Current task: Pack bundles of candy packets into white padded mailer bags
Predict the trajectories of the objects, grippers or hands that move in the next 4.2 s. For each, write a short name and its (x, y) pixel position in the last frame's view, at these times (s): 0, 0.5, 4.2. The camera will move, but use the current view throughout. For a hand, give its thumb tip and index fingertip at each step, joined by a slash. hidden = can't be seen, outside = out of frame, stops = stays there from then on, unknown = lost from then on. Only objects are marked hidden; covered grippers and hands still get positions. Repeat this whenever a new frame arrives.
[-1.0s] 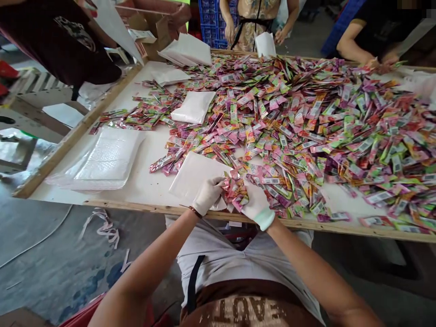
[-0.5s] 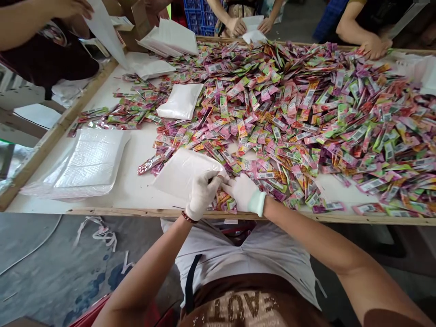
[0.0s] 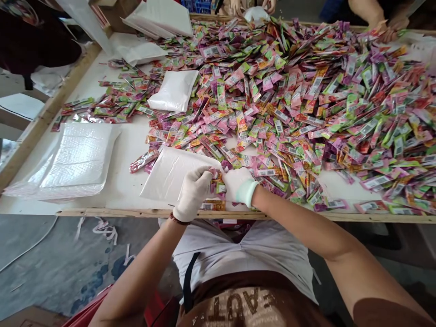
white padded mailer bag: (176, 177) (181, 175) (233, 208)
left hand: (213, 174)/(214, 179) (215, 176)/(218, 178) (203, 234)/(203, 232)

